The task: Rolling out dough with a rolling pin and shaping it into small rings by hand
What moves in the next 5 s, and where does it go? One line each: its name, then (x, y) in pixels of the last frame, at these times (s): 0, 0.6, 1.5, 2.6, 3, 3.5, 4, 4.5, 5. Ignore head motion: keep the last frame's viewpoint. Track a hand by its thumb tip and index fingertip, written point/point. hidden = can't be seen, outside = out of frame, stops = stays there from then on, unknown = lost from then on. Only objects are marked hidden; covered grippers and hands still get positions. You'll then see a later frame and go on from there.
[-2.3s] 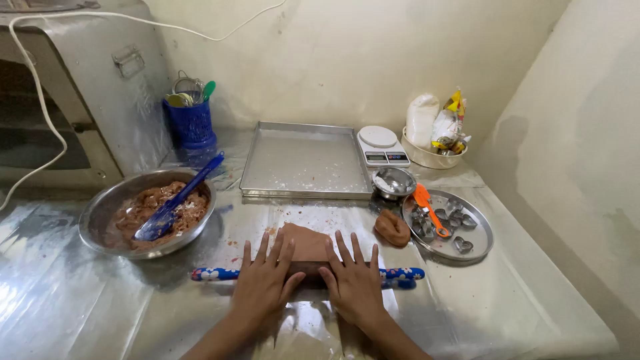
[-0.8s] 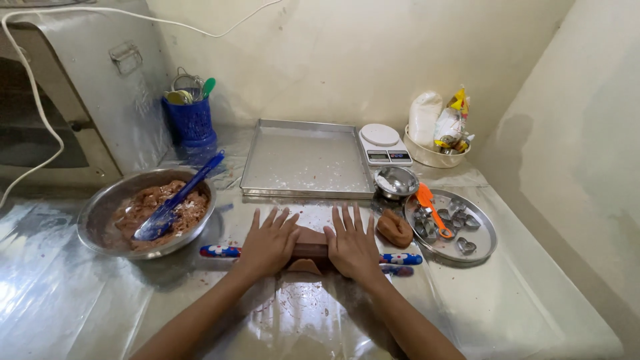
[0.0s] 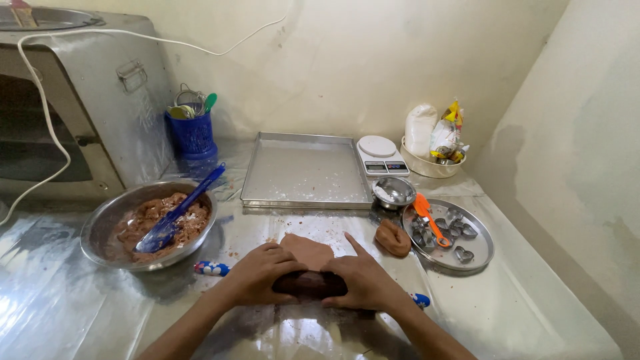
wooden rolling pin with blue handles: (311, 284) (333, 209) (294, 196) (252, 174) (238, 146) (166, 158) (129, 163) (10, 231) outside
left hand: (295, 299)/(306, 269) (297, 252)/(301, 241) (299, 242)/(284, 215) (251, 237)/(237, 200) (255, 218)/(236, 207) (227, 215)/(203, 214) (213, 219)/(226, 243) (137, 244)/(160, 261) (66, 267)/(91, 278)
right hand: (322, 303)/(323, 275) (339, 236)/(351, 215) (299, 204)/(312, 193) (316, 230)/(314, 225) (316, 227)/(313, 222) (312, 230)/(312, 217) (292, 241)/(288, 213) (242, 253)/(245, 223) (223, 268)/(224, 238)

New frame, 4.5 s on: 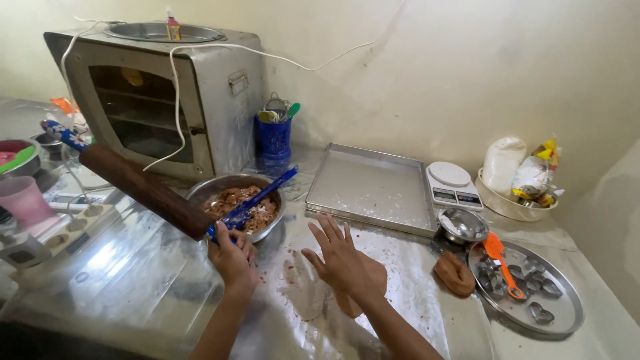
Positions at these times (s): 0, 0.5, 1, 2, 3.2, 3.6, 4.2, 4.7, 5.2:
wooden rolling pin with blue handles: (146, 192) (85, 221) (81, 238) (75, 237) (60, 233) (59, 233) (89, 234) stops
left hand: (222, 222)/(235, 241) (167, 230)/(182, 243) (154, 237)/(163, 246) (158, 241)/(174, 248) (152, 234)/(169, 247) (163, 232)/(171, 245) (222, 221)/(234, 212) (340, 247)/(341, 234) (356, 260)/(355, 249)
right hand: (302, 251)/(309, 224) (284, 261)/(288, 234) (290, 262)/(295, 236) (290, 264)/(295, 238) (292, 264)/(299, 239) (292, 265)/(299, 238) (302, 262)/(310, 233) (351, 268)/(360, 245) (364, 268)/(371, 249)

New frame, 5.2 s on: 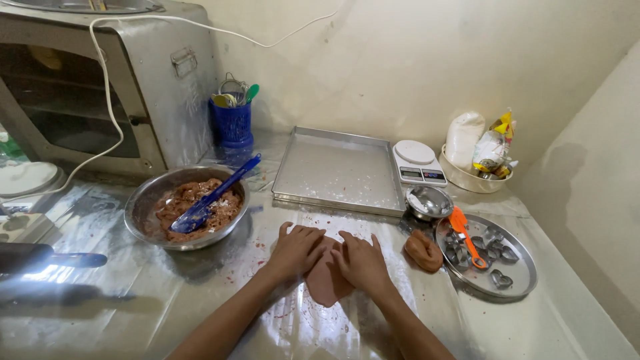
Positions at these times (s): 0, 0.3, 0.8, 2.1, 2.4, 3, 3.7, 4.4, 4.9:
flattened brown dough sheet: (327, 271) (327, 271) (329, 272) (339, 251) (348, 244) (365, 258) (367, 246) (371, 251) (368, 264)
left hand: (325, 247)/(324, 236) (321, 240)/(324, 224) (325, 245)/(325, 229) (325, 219)/(332, 220) (323, 213)/(331, 214) (357, 245)/(360, 238) (350, 217)/(361, 219) (357, 223)/(358, 225) (349, 234)/(346, 238)
right hand: (334, 254)/(339, 234) (340, 255)/(338, 235) (340, 248)/(337, 228) (359, 236)/(354, 238) (363, 224)/(359, 220) (371, 246)/(368, 234) (379, 222)/(373, 220) (381, 227)/(377, 226) (377, 243)/(375, 244)

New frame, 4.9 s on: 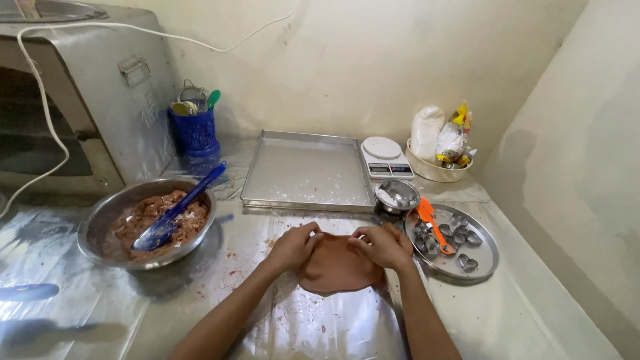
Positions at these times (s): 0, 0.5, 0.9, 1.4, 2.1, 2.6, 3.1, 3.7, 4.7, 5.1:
flattened brown dough sheet: (339, 263) (338, 268) (340, 267) (339, 266) (338, 263) (340, 265) (335, 266) (357, 275) (339, 267) (331, 264)
left hand: (321, 234)/(319, 239) (331, 244)/(332, 231) (343, 245)/(345, 237) (340, 244)/(340, 241) (335, 238)/(336, 234) (340, 240)/(342, 236) (339, 258)/(338, 253) (393, 280)/(363, 277) (351, 256)/(348, 261) (339, 248)/(326, 259)
right hand: (350, 240)/(348, 242) (350, 244)/(347, 240) (357, 255)/(352, 241) (366, 264)/(372, 255) (366, 260)/(369, 255) (372, 259)/(372, 255) (362, 260)/(361, 251) (380, 254)/(376, 247) (364, 258)/(358, 244) (344, 244)/(344, 244)

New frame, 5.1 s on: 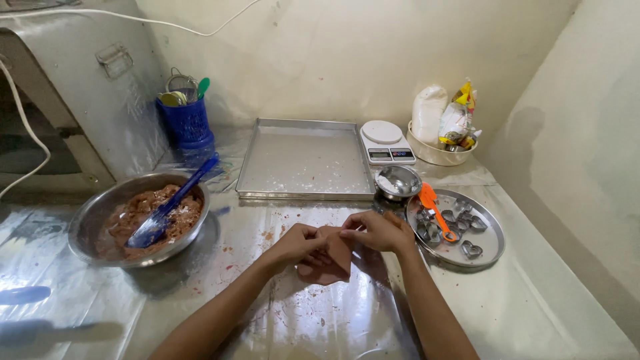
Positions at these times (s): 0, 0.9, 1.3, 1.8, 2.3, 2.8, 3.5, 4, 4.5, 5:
flattened brown dough sheet: (327, 257) (324, 255) (325, 256) (325, 256) (325, 256) (325, 256) (321, 258) (320, 261) (326, 241) (329, 258)
left hand: (335, 240)/(322, 251) (319, 248)/(319, 241) (325, 251)/(334, 239) (326, 260)/(319, 230) (344, 295)/(349, 253) (341, 249)/(343, 225) (333, 232)/(339, 213) (325, 245)/(330, 240) (317, 230)/(323, 228) (317, 250)/(320, 244)
right hand: (341, 235)/(341, 234) (335, 249)/(341, 227) (344, 260)/(346, 225) (364, 257)/(349, 235) (370, 249)/(356, 225) (364, 248)/(357, 229) (328, 254)/(337, 249) (329, 262)/(329, 253) (341, 237)/(336, 235) (344, 239)/(341, 235)

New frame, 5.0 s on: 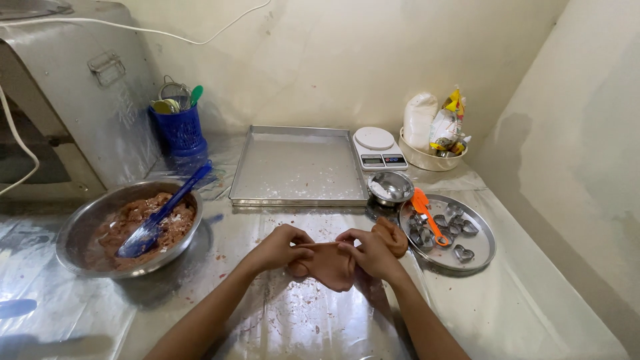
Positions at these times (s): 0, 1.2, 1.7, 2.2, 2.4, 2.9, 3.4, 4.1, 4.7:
small metal cookie cutter: (422, 238) (422, 238) (422, 238) (422, 238) (420, 235) (417, 228) (413, 222) (368, 227) (364, 230)
left hand: (312, 256)/(315, 250) (319, 265)/(325, 238) (334, 291)/(339, 253) (364, 278)/(353, 242) (367, 291)/(375, 264) (364, 283)/(350, 243) (358, 278)/(361, 247) (344, 274)/(344, 239) (352, 278)/(351, 240)
right hand: (339, 245)/(335, 241) (335, 258)/(341, 227) (361, 236)/(366, 210) (371, 227)/(370, 206) (397, 226)/(404, 208) (396, 230)/(414, 211) (402, 227)/(406, 200) (374, 219)/(373, 210) (369, 220)/(367, 211)

